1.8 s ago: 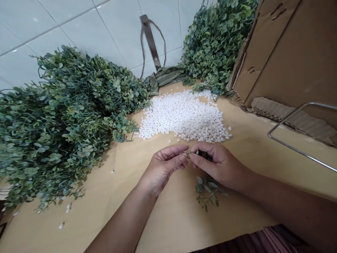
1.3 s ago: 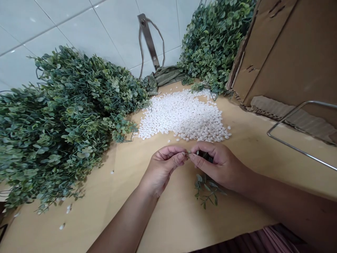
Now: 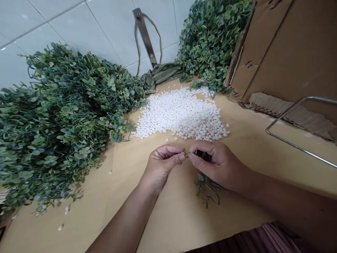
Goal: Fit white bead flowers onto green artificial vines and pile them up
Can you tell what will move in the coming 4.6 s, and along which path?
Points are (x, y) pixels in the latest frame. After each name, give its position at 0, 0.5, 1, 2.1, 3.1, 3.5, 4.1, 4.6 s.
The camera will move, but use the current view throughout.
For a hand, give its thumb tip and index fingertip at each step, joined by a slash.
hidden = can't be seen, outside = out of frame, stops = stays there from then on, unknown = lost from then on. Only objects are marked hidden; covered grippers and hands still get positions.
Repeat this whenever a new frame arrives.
green artificial vine sprig: (205, 183) (203, 182) (203, 179) (202, 178) stops

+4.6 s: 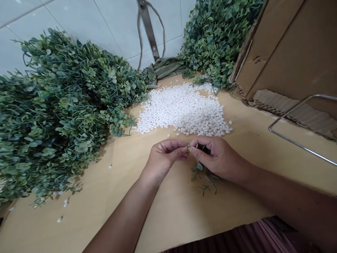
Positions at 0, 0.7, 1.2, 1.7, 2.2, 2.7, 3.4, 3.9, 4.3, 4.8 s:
green artificial vine sprig: (203, 172) (202, 173) (209, 163) (208, 173) (199, 168) stops
white bead flower: hidden hidden hidden (246, 202) (208, 178) (205, 183) (205, 182) (207, 186) stops
left hand: (192, 149)/(188, 146) (193, 150)/(188, 147) (199, 170)/(194, 163) (188, 166)/(192, 166) (184, 153)/(185, 153) (172, 141)/(173, 139) (191, 149)/(188, 143) stops
right hand: (190, 150)/(193, 157) (190, 150)/(192, 158) (197, 135)/(198, 141) (231, 134)/(211, 162) (191, 157)/(184, 155) (192, 151)/(188, 155) (195, 149)/(194, 156) (195, 148)/(192, 154) (195, 147)/(194, 153) (196, 148)/(196, 154)

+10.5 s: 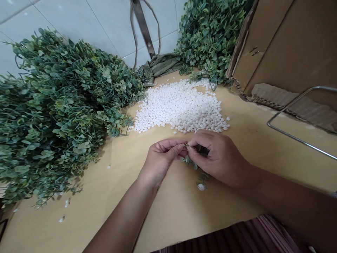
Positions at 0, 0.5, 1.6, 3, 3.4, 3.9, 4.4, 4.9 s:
green artificial vine sprig: (195, 166) (194, 162) (188, 161) (197, 155) stops
white bead flower: (201, 187) (197, 183) (170, 160) (184, 157) (184, 157) stops
white bead flower: (184, 142) (184, 142) (178, 161) hidden hidden hidden hidden hidden
left hand: (189, 146)/(187, 143) (186, 145)/(186, 140) (190, 147)/(184, 145) (186, 133)/(183, 131) (192, 135)/(188, 131) (190, 133)/(188, 129) (191, 135)/(188, 129) (192, 135)/(188, 131)
right hand: (193, 148)/(191, 153) (192, 144)/(190, 149) (190, 137)/(192, 140) (194, 139)/(193, 145) (194, 137)/(191, 143) (193, 137)/(189, 141) (194, 138)/(190, 141) (198, 136)/(195, 141)

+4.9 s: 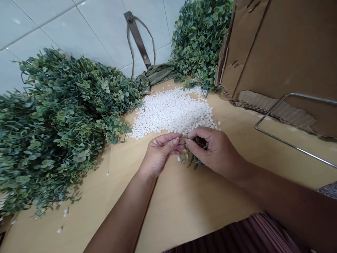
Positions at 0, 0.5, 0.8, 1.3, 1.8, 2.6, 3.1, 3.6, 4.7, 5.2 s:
left hand: (183, 141)/(181, 136) (185, 142)/(183, 138) (186, 143)/(183, 139) (188, 144)/(184, 140) (190, 144)/(187, 142) (188, 141)/(184, 139) (189, 143)/(184, 141) (191, 146)/(184, 143) (180, 141)/(179, 143) (126, 139)/(126, 138)

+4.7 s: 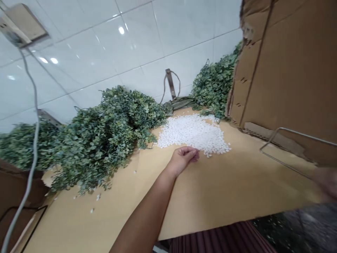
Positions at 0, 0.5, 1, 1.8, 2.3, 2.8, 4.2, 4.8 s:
green artificial vine sprig: hidden (146, 137) (141, 135) (205, 165) (204, 175) (204, 176) (203, 177) (203, 179)
left hand: (199, 149)/(197, 152) (154, 146)/(153, 145) (138, 131)/(138, 133) (186, 155)/(187, 153) (178, 144)/(180, 144) (190, 152)/(188, 152) (196, 157)/(193, 156) (197, 158)/(193, 157)

